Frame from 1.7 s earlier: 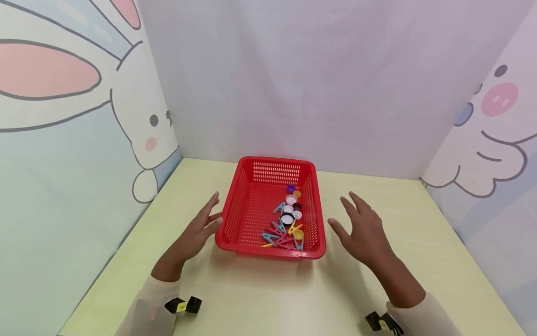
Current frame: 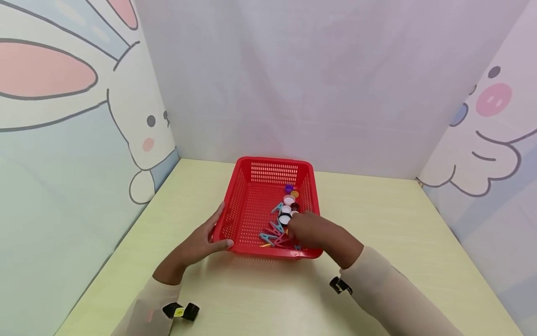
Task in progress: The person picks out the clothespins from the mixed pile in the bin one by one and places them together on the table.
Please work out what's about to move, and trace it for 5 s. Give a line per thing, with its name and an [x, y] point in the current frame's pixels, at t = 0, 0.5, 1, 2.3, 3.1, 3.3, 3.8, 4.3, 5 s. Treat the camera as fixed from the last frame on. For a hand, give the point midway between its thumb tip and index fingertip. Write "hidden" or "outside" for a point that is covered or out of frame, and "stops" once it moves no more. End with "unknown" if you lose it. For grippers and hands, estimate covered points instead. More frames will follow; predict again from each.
light blue clothespin: [298, 247] hidden hidden hidden [288, 213] [289, 209] [315, 184] [331, 180] [331, 190]
right hand: [297, 251] [295, 251] [296, 251] [290, 238] [291, 224] [294, 219] [317, 191] [332, 184] [333, 197]

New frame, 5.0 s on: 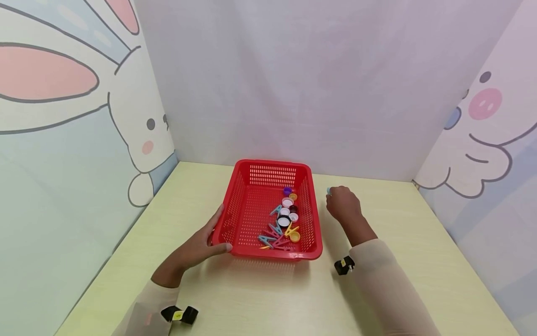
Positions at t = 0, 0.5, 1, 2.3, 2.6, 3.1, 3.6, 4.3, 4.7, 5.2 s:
light blue clothespin: [329, 191] [325, 201] hidden [325, 207] stops
right hand: [331, 199] [327, 210] [328, 216] [326, 215] [328, 211] [328, 206] [309, 205] [282, 222] [281, 235] [278, 241]

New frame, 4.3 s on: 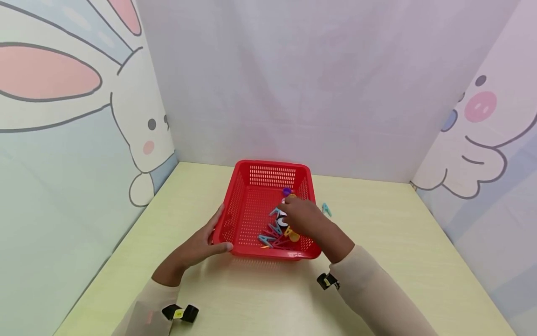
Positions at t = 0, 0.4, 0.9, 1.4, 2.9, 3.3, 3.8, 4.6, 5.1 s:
light blue clothespin: [277, 229] [277, 229] [277, 229] [279, 231] hidden hidden hidden [279, 223] [277, 215]
right hand: [282, 221] [281, 235] [278, 240] [278, 243] [277, 242] [276, 239] [274, 241] [269, 220] [276, 220]

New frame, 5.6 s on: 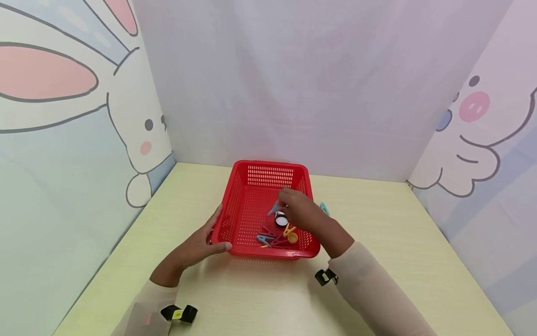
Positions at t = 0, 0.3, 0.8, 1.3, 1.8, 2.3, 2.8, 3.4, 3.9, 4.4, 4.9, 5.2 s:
light blue clothespin: [277, 207] [278, 205] [282, 200] [285, 196] [305, 186] [327, 184] [336, 193] [336, 202] [334, 208] stops
right hand: [279, 216] [281, 214] [285, 208] [288, 205] [306, 192] [329, 188] [337, 197] [335, 206] [333, 212] [335, 216] [338, 215] [341, 211]

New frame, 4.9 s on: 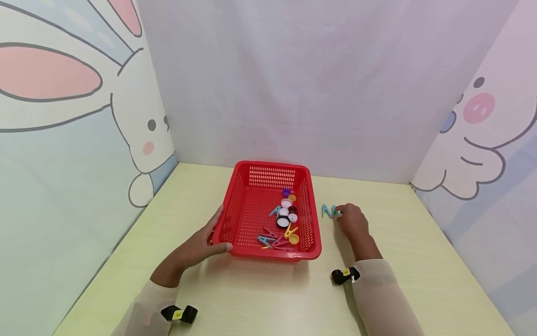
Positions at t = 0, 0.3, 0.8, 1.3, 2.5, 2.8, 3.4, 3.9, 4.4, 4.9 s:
right hand: [340, 217] [343, 213] [340, 203] [326, 197] [273, 244] [272, 253] [270, 255] [269, 255] [266, 253] [266, 244]

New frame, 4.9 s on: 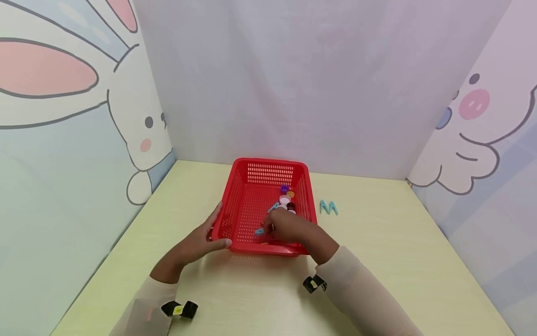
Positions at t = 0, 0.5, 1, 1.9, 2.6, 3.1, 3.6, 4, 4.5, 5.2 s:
light blue clothespin: [261, 231] [264, 227] [264, 219] [293, 189] [327, 183] [341, 191] [345, 200] [343, 205] stops
right hand: [265, 241] [266, 234] [265, 231] [293, 199] [329, 187] [343, 194] [345, 203] [345, 209] [344, 212] [348, 213]

